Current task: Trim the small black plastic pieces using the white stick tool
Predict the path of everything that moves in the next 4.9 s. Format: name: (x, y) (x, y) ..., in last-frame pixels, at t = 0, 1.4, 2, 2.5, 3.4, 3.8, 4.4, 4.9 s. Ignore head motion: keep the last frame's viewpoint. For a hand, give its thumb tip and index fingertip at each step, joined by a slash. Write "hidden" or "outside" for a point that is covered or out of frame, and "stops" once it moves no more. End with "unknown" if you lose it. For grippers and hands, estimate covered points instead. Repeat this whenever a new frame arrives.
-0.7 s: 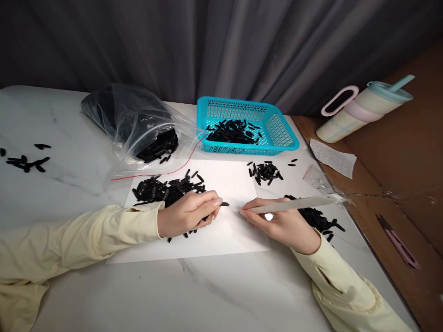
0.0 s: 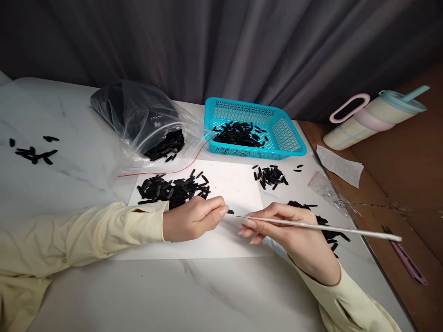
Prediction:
white stick tool with blade tip: (311, 226) (319, 254) (256, 273) (264, 273) (328, 230) (305, 243) (249, 238) (249, 238)
left hand: (225, 209)/(215, 221) (225, 214)/(216, 224) (226, 210)/(216, 220) (228, 207)/(216, 220) (228, 205)/(222, 222) (229, 206)/(222, 225) stops
right hand: (249, 220)/(251, 225) (245, 224)/(256, 243) (240, 230)/(226, 226) (239, 228)/(230, 215) (253, 213)/(269, 232) (260, 204)/(254, 207) (242, 224)/(234, 218) (245, 220)/(235, 215)

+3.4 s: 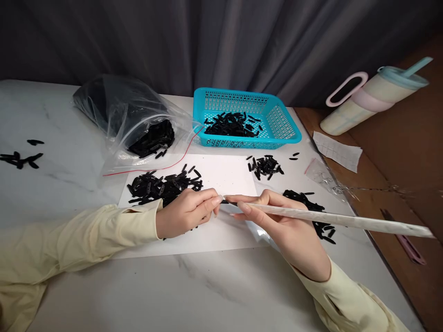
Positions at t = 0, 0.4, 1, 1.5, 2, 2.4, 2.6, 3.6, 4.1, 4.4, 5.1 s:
white stick tool with blade tip: (318, 217) (298, 231) (240, 236) stops
small black plastic piece: (226, 201) (225, 203) (224, 209) (227, 208) (227, 210) (226, 210) (226, 210) (227, 207) (226, 210) (226, 211) hidden
left hand: (220, 198)/(215, 215) (220, 198)/(214, 218) (220, 200)/(213, 220) (219, 199)/(215, 221) (219, 199)/(216, 218) (219, 202)/(216, 218) (219, 202)/(215, 218) (219, 204)/(218, 217) (219, 206)/(215, 223) (219, 206)/(212, 224) (212, 175)/(213, 193)
right hand: (243, 204)/(260, 222) (252, 195)/(247, 198) (234, 216)/(225, 210) (237, 212)/(226, 208) (237, 214)/(226, 208) (237, 214)/(225, 210) (237, 213)/(225, 210) (237, 212)/(227, 215) (234, 214)/(224, 223) (234, 212)/(223, 224) (237, 135)/(244, 149)

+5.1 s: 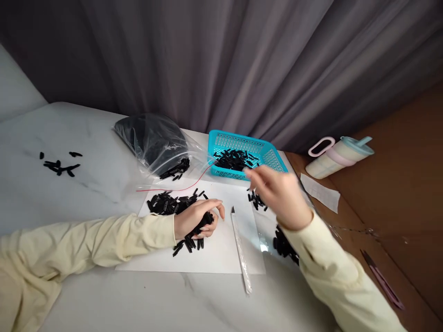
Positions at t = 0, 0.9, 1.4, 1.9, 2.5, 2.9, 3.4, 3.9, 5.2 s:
left hand: (221, 200)/(221, 215) (229, 212)/(223, 225) (229, 224)/(220, 235) (229, 221)/(214, 236) (227, 219)/(211, 234) (227, 218)/(211, 236) (227, 222)/(211, 238) (226, 222)/(213, 237) (227, 221)/(210, 240)
right hand: (245, 173)/(248, 183) (231, 227)/(224, 232) (231, 229)/(228, 237) (228, 235)/(226, 232) (231, 234)/(224, 236) (232, 233)/(223, 239) (231, 234)/(223, 237) (231, 236)/(224, 235) (233, 236)/(225, 233)

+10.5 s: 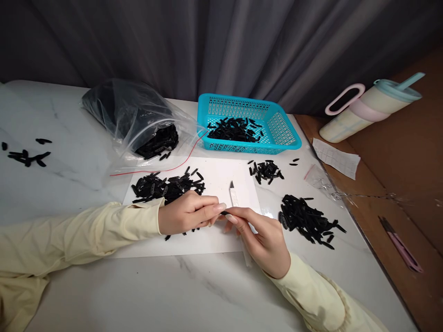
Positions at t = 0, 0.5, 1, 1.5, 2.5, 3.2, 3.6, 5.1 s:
small black plastic piece: (225, 213) (224, 212) (222, 214) (221, 215) (234, 204) (218, 223) (217, 223) (221, 214)
left hand: (222, 207)/(209, 227) (221, 203)/(205, 226) (221, 203)/(200, 229) (221, 205)/(198, 230) (223, 201)/(199, 228) (217, 197)/(198, 229) (218, 201)/(198, 228) (222, 220)/(209, 235)
right hand: (233, 217)/(224, 216) (230, 219)/(222, 217) (230, 220)/(220, 220) (229, 220)/(218, 219) (249, 208)/(237, 207) (226, 225)/(217, 229) (226, 227)/(217, 230) (231, 217)/(227, 219)

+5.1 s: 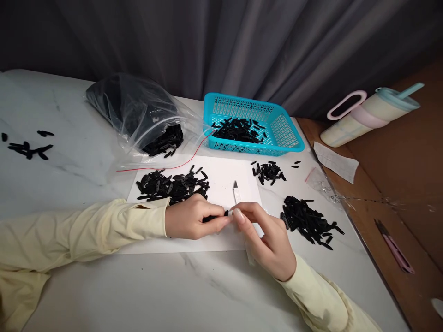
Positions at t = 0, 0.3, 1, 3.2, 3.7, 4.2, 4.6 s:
handful of black plastic pieces: (209, 219) (208, 224) (208, 220) (207, 219) (204, 213) stops
left hand: (227, 219)/(214, 233) (226, 227)/(206, 236) (227, 225)/(213, 235) (232, 203)/(217, 235) (229, 192)/(219, 228) (227, 185)/(233, 206) (226, 185)/(240, 194)
right hand: (237, 216)/(233, 218) (232, 218)/(229, 227) (234, 212)/(234, 225) unknown

